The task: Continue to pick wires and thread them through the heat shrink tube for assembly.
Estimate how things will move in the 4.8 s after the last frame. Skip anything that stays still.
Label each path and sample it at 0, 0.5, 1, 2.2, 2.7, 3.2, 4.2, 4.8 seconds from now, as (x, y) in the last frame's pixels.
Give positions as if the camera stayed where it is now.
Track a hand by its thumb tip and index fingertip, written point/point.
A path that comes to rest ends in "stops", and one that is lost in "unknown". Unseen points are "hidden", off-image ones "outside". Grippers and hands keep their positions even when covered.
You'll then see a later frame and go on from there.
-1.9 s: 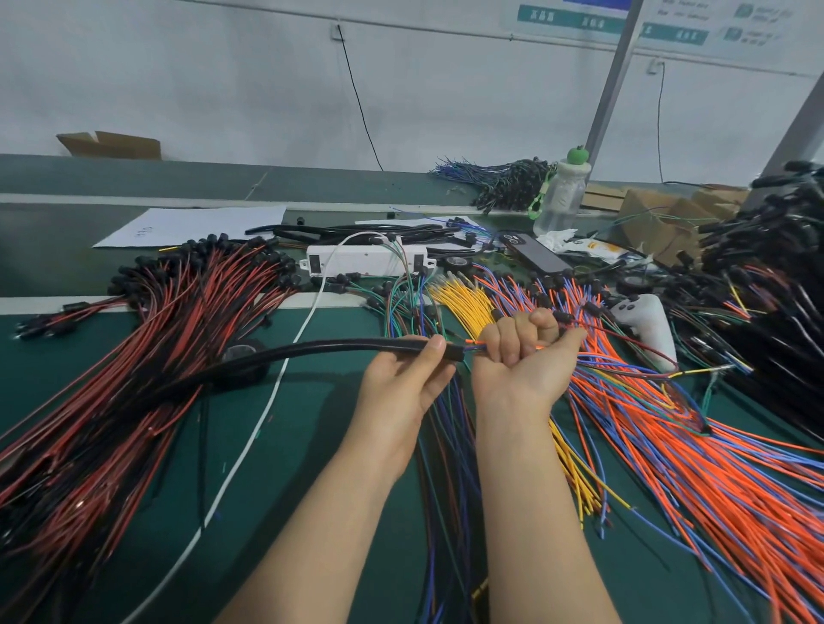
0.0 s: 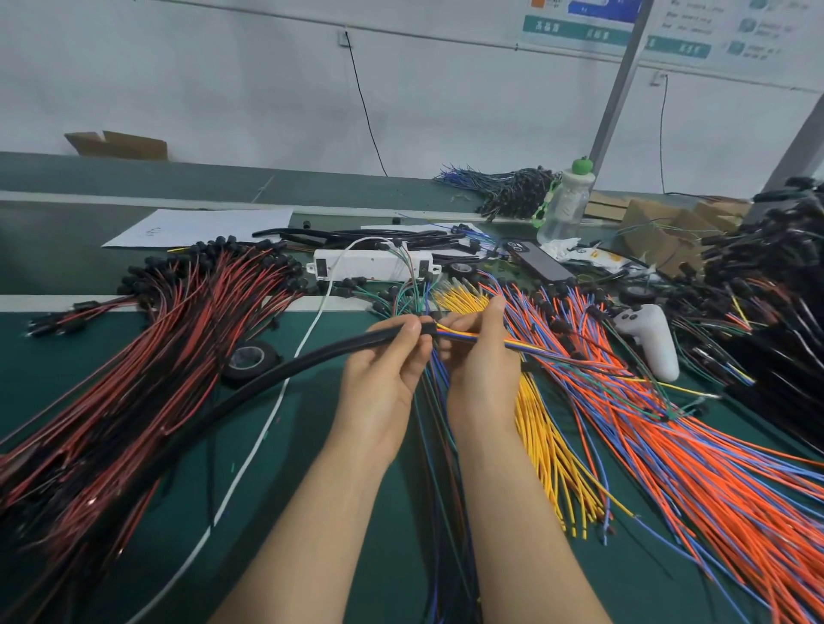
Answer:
black heat shrink tube: (251, 387) (245, 369) (216, 385) (288, 362) (284, 349) (312, 353) outside outside
multicolored wire bundle: hidden hidden (477, 332) (491, 357) (481, 340) (504, 339) hidden outside
left hand: (416, 324)/(417, 319) (421, 325)/(424, 322) (387, 319)/(390, 318) (426, 333)/(436, 333) (417, 319)/(431, 316) (439, 346)/(442, 375) outside (760, 228)/(780, 228)

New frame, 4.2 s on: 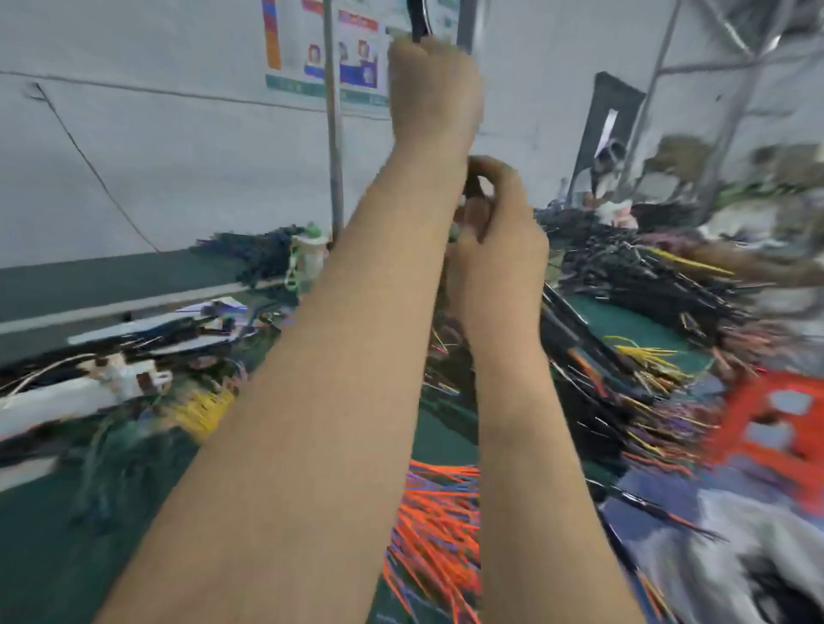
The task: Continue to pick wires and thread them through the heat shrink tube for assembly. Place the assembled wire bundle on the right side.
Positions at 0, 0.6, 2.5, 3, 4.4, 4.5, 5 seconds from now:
black heat shrink tube: (425, 45) (532, 321) hidden hidden hidden hidden hidden
bunch of blue, green and brown wires: (245, 253) (245, 253) (240, 254) (189, 277) (146, 294) (140, 291) (164, 291)
left hand: (419, 62)/(437, 56) (423, 279)/(434, 277) (220, 284)/(226, 286) (186, 272)/(203, 285) (147, 276)/(144, 274) (139, 269)/(137, 269) (172, 277)/(175, 279)
right hand: (479, 205)/(472, 157) (489, 277)/(495, 254) (239, 275)/(239, 265) (188, 296)/(184, 288) (217, 282)/(222, 288) (211, 282)/(216, 291) (174, 282)/(173, 284)

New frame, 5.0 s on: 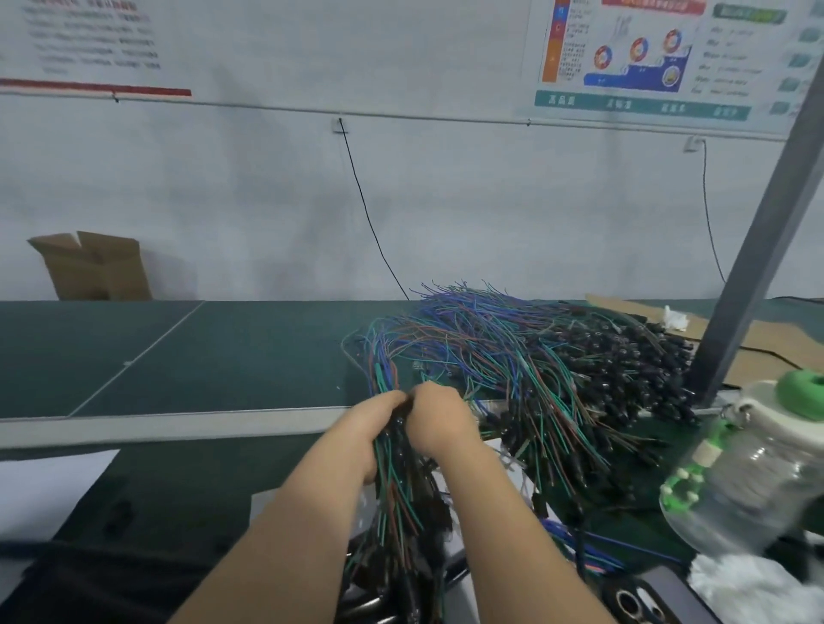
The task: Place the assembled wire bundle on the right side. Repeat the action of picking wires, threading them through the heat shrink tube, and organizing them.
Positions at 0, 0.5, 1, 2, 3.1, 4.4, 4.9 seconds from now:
left hand: (414, 403)/(420, 418) (404, 402)/(404, 408) (422, 414)/(412, 413) unknown
right hand: (415, 411)/(411, 404) (463, 397)/(442, 408) (399, 393)/(388, 404) unknown

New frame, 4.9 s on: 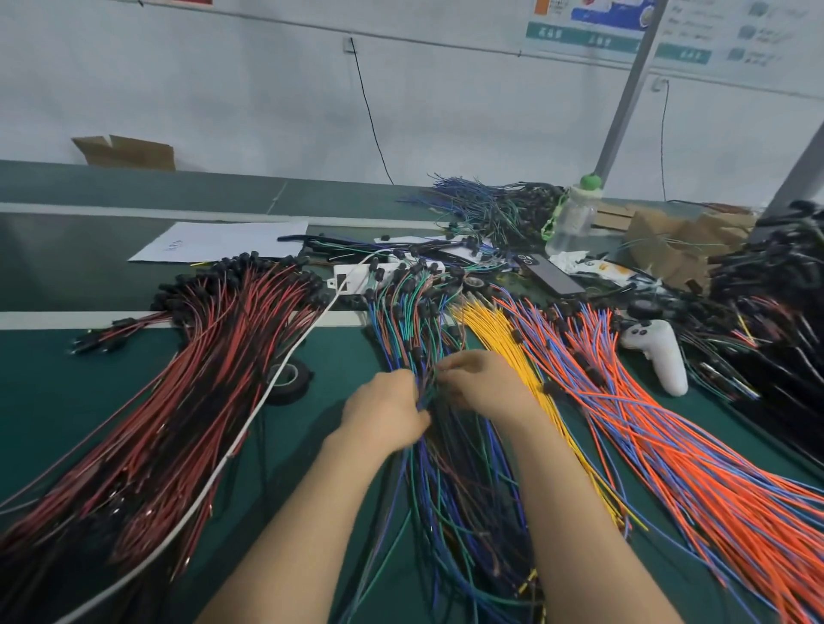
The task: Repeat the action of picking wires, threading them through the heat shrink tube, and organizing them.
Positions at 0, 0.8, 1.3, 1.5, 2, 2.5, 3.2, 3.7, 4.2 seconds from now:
handful of multicolored wires with connectors: hidden (432, 375) (415, 391) (415, 398) (415, 401) (416, 402) (415, 413) stops
left hand: (422, 406)/(413, 402) (436, 363)/(457, 373) (416, 368)/(433, 376) (421, 373)/(432, 384) (427, 378)/(434, 388) (426, 373)/(440, 390) (422, 383)/(445, 395) (427, 377)/(447, 396) (421, 380)/(431, 392)
right hand: (449, 373)/(438, 373) (442, 343)/(431, 357) (436, 355)/(430, 358) (449, 348)/(443, 366) (442, 354)/(446, 359) (436, 364)/(437, 379) (429, 348)/(438, 367) (433, 347)/(431, 368) (436, 359)/(463, 350)

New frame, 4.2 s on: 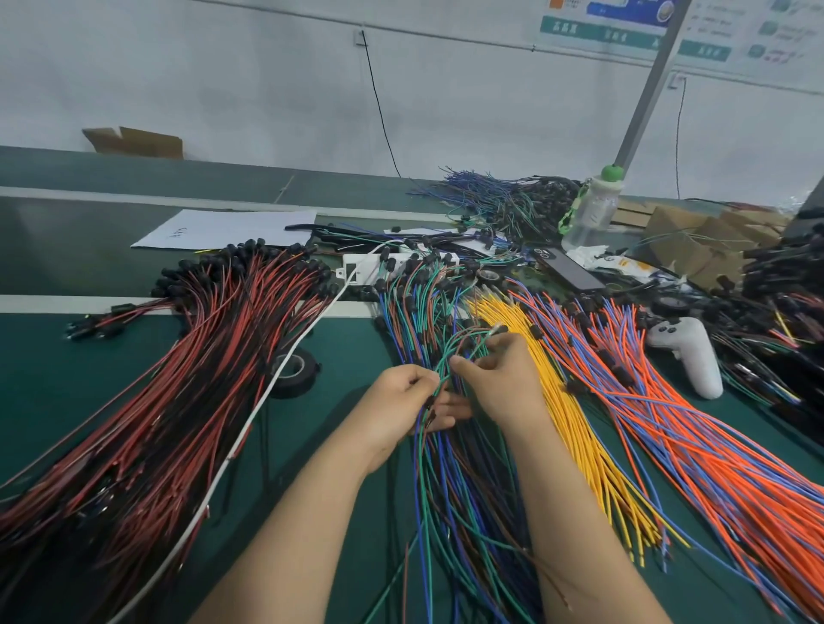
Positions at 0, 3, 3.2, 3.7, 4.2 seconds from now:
handful of multicolored wires with connectors: (429, 412) (364, 420) (365, 424) (420, 441) (345, 358)
left hand: (435, 374)/(446, 388) (351, 355)/(346, 380) (364, 363)/(383, 363) (439, 371)/(458, 378) (358, 214)/(390, 222)
right hand: (451, 353)/(480, 344) (321, 202)/(308, 197) (458, 132)/(463, 121) (430, 369)/(410, 356) (534, 392)/(541, 381)

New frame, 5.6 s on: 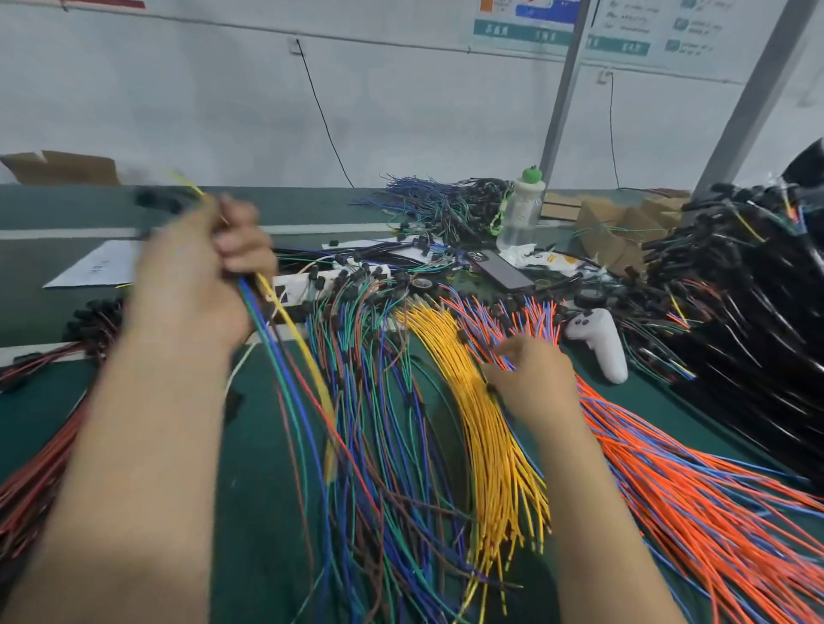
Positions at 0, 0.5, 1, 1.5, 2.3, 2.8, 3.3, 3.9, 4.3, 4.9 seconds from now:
handful of multicolored wires with connectors: (277, 335) (371, 375) (423, 377) (330, 301) (445, 302) (472, 284) (473, 231) (485, 241) (493, 238) (534, 265)
bunch of black heat shrink tubes: (328, 260) (328, 260) (328, 260) (328, 260) (328, 260) (328, 260) (328, 260) (347, 257) (347, 238) (316, 284)
left hand: (256, 208)/(244, 208) (383, 266)/(393, 278) (434, 323)/(447, 320) (306, 189)/(319, 203) (390, 332)/(395, 373) (374, 303)/(390, 344) (353, 216)/(359, 222) (366, 265)/(356, 259) (364, 234)/(364, 232) (351, 283)/(360, 276)
right hand: (489, 361)/(493, 348) (506, 376)/(491, 356) (429, 255)/(427, 245) (333, 249)/(296, 305) (449, 242)/(431, 271) (459, 251)/(429, 276) (467, 209)/(443, 218) (478, 225)/(459, 227) (481, 221)/(466, 223) (516, 243)/(493, 259)

